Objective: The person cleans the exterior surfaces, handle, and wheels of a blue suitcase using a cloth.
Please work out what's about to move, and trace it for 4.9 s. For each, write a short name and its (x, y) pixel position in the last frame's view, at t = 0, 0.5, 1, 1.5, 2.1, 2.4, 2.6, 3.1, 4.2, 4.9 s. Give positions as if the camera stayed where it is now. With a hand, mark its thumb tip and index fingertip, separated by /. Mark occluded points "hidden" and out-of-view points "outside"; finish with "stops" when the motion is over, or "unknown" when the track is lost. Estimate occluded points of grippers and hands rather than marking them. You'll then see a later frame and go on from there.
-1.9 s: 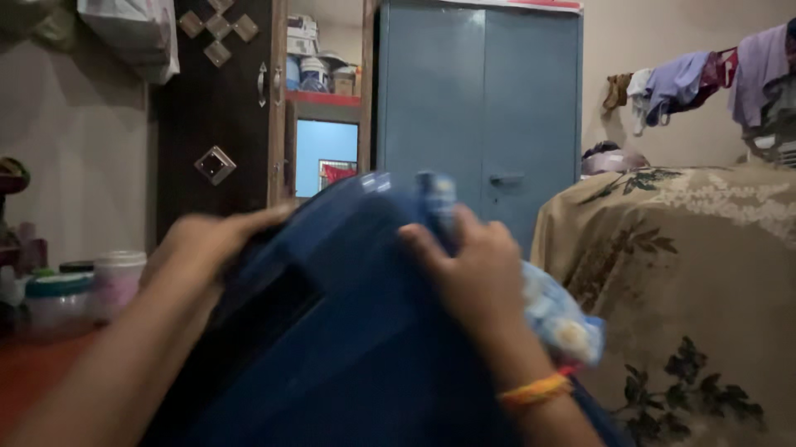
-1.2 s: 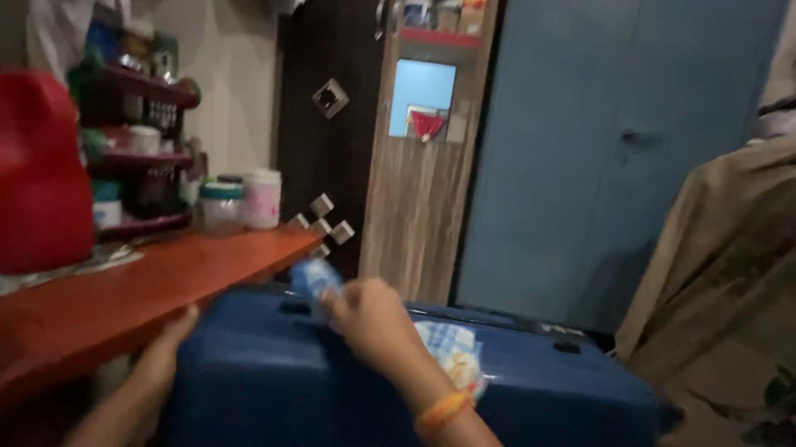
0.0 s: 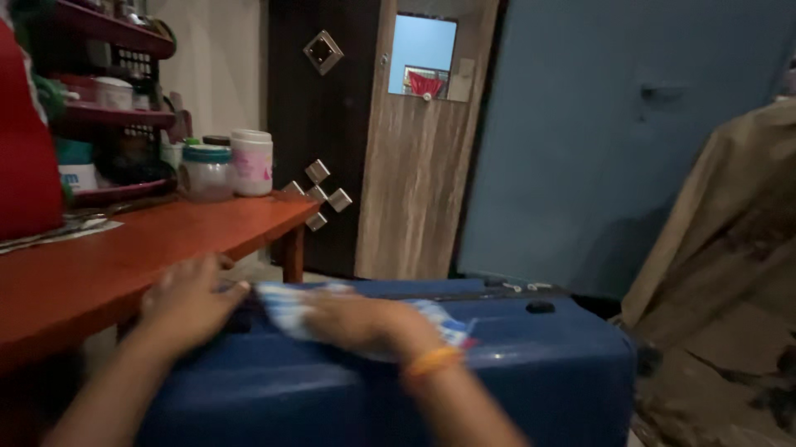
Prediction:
blue hard-shell suitcase: (386, 372) (398, 363) (372, 358) (352, 352) (424, 362) (430, 359) (445, 365) (459, 372) (435, 381) (440, 369)
blue and white checked cloth: (361, 320) (341, 349) (521, 304) (555, 334) (605, 351) (621, 332) (596, 391) (580, 388) (572, 389) (573, 258)
left hand: (253, 288)/(233, 277) (220, 243)/(246, 265) (276, 300)/(253, 295) (468, 287)/(435, 289) (558, 306)/(526, 283) (565, 308)/(519, 292) (563, 325)/(518, 304) (569, 339)/(525, 311) (564, 349)/(534, 309) (535, 307)/(497, 285)
right hand: (320, 316)/(321, 299) (241, 314)/(260, 303) (464, 280)/(473, 293) (531, 320)/(544, 309) (573, 332)/(589, 317) (626, 352)/(616, 358) (636, 359)/(619, 354) (617, 342)/(594, 350) (594, 331)/(594, 344) (601, 265)/(574, 285)

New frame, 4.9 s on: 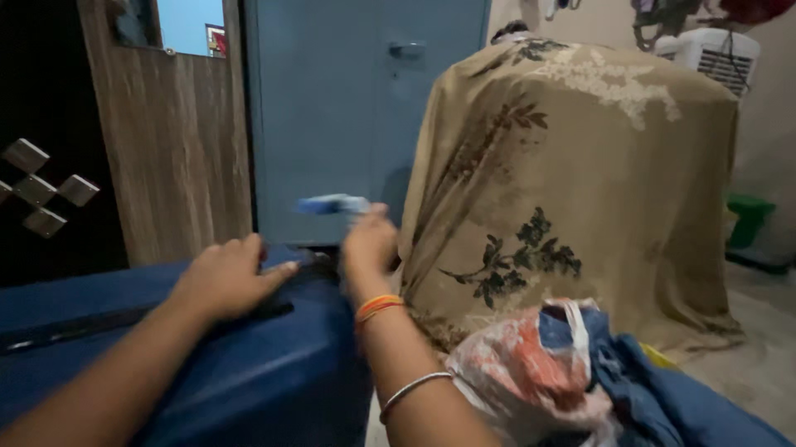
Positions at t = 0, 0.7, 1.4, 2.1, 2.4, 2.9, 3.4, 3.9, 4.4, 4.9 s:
blue hard-shell suitcase: (187, 360) (237, 313) (203, 327) (217, 318) (198, 319) (206, 337) (181, 351) (117, 371) (137, 353) (118, 358)
blue and white checked cloth: (342, 211) (290, 263) (314, 311) (329, 319) (329, 300) (347, 323) (291, 289) (285, 306) (280, 321) (268, 294)
left hand: (289, 269)/(258, 254) (270, 266)/(259, 276) (282, 278)/(265, 296) (292, 268)/(278, 284) (292, 269)/(279, 287) (285, 270)/(269, 288) (260, 279)/(261, 281) (228, 295)/(233, 291) (210, 288)/(219, 283) (168, 322)/(166, 311)
right hand: (364, 214)/(350, 236) (283, 250)/(285, 255) (297, 276)/(288, 299) (345, 290)/(327, 307) (343, 285)/(333, 311) (316, 289)/(320, 319) (281, 309)/(287, 287) (238, 316)/(251, 290) (214, 328)/(222, 295) (227, 309)/(241, 283)

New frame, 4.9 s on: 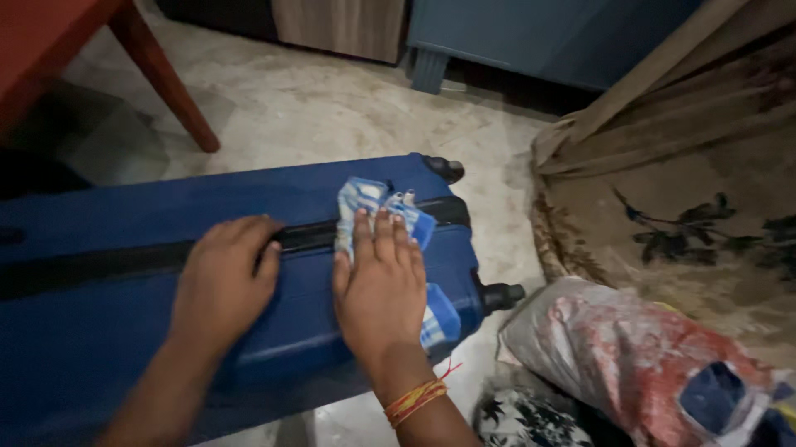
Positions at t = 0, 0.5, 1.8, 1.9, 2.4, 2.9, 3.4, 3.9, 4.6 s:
blue hard-shell suitcase: (230, 286) (220, 289) (326, 278) (326, 280) (352, 260) (398, 150) (317, 119) (285, 134) (254, 105)
blue and white checked cloth: (392, 242) (385, 246) (490, 323) (500, 328) (505, 315) (556, 64) (464, 86) (410, 58) (218, 108)
left hand: (278, 246)/(277, 225) (285, 265)/(265, 243) (453, 239)/(446, 190) (449, 229)/(445, 185) (453, 228)/(437, 203) outside outside outside outside
right hand: (341, 253)/(363, 211) (364, 273)/(366, 236) (516, 279)/(496, 311) (527, 282)/(499, 306) (560, 295)/(526, 287) outside/(567, 30) (391, 118)/(431, 73) (348, 59)/(374, 55) (142, 29)/outside

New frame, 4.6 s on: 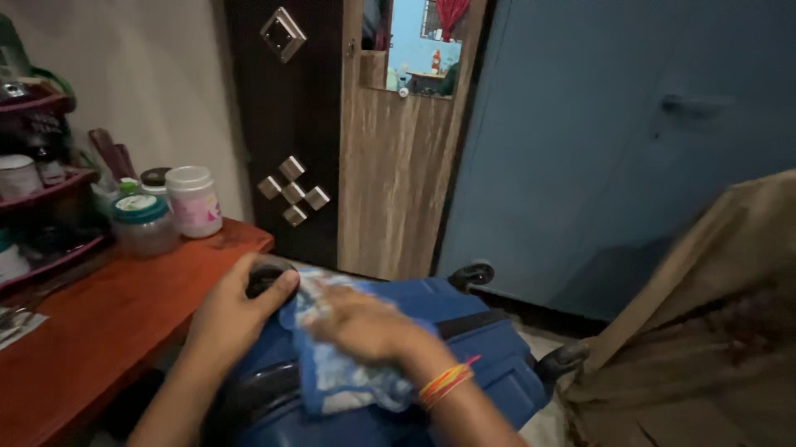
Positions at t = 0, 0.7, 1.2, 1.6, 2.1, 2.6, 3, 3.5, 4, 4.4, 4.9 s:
blue hard-shell suitcase: (379, 366) (325, 355) (303, 385) (309, 377) (320, 373) (326, 364) (331, 365) (327, 358) (385, 369) (406, 375) (406, 381)
blue and white checked cloth: (348, 354) (473, 328) (442, 376) (459, 353) (458, 317) (452, 309) (457, 316) (533, 350) (543, 370) (549, 377) (537, 365)
left hand: (297, 274)/(287, 273) (269, 281)/(229, 252) (428, 326)/(413, 293) (434, 321)/(417, 302) (434, 318)/(418, 295) (429, 311)/(419, 291) (438, 308)/(419, 292) (442, 302)/(432, 283) (510, 384)/(510, 354) (510, 416)/(523, 381) (512, 392)/(517, 377)
right hand: (326, 318)/(336, 287) (508, 301)/(497, 320) (466, 361)/(475, 366) (459, 291)/(472, 272) (503, 259)/(487, 265) (464, 289)/(484, 271) (497, 273)/(499, 279) (569, 314)/(553, 331) (548, 400)/(562, 378) (553, 393)/(559, 380) (532, 387)/(552, 372)

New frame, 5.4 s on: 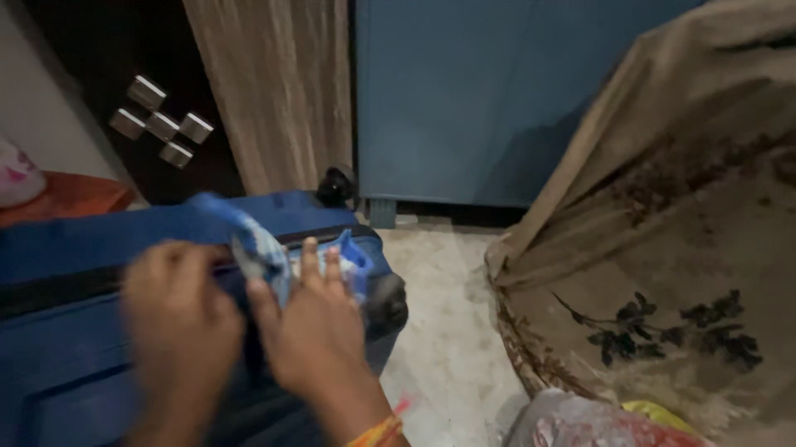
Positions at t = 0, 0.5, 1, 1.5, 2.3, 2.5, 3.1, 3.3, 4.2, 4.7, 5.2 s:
blue hard-shell suitcase: (187, 323) (177, 312) (221, 323) (217, 321) (265, 298) (258, 300) (297, 311) (320, 309) (360, 285) (356, 303) (333, 319)
blue and white checked cloth: (286, 255) (156, 300) (210, 308) (321, 204) (314, 186) (337, 182) (374, 179) (414, 183) (496, 173) (544, 249) (516, 318)
left hand: (214, 283)/(206, 252) (79, 309)/(81, 259) outside (39, 293)/outside (179, 274)/(162, 234) (171, 272)/(168, 246) (265, 279)/(250, 255) (202, 340)/(154, 344) (256, 303)/(222, 290) (395, 280)/(367, 255) (381, 292)/(371, 279)
right hand: (257, 288)/(291, 236) (146, 363)/(139, 308) (171, 338)/(196, 277) (277, 214)/(323, 191) (281, 192)/(296, 164) (308, 175)/(328, 173) (309, 193)/(322, 167) (384, 179)/(412, 157) (495, 174)/(501, 159) (516, 267)/(536, 226) (447, 307)/(469, 295)

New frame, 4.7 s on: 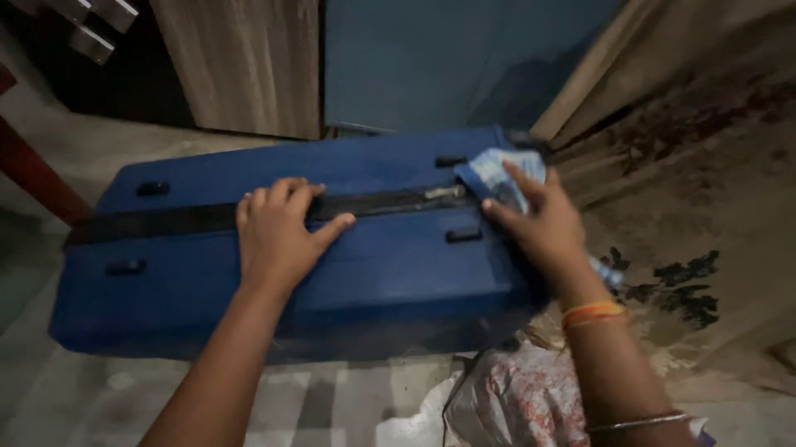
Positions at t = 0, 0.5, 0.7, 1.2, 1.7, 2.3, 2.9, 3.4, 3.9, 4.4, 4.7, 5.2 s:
blue hard-shell suitcase: (305, 242) (278, 261) (288, 271) (320, 261) (330, 259) (344, 261) (343, 262) (329, 255) (85, 185) (97, 136) (135, 130) (265, 137)
blue and white checked cloth: (516, 186) (479, 259) (399, 247) (418, 264) (422, 244) (369, 247) (201, 280) (194, 252) (216, 86) (324, 107) (320, 110) (386, 115)
left hand: (350, 217)/(317, 187) (334, 230)/(323, 216) (308, 238)/(307, 216) (284, 229)/(284, 206) (221, 225)/(212, 202) (182, 232)/(158, 210) (94, 265)/(144, 273) (109, 252)/(137, 255) (97, 32)/(91, 31) (150, 69)/(140, 6) (166, 77)/(189, 51) (165, 64)/(195, 75)
right hand: (484, 206)/(509, 162) (408, 248)/(432, 236) (327, 275)/(331, 243) (350, 238)/(384, 215) (396, 229)/(418, 202) (361, 243)/(372, 211) (145, 319)/(194, 233) (141, 303)/(150, 233) (155, 86)/outside (268, 116)/(302, 85) (235, 78)/(286, 50) (314, 92)/(369, 83)

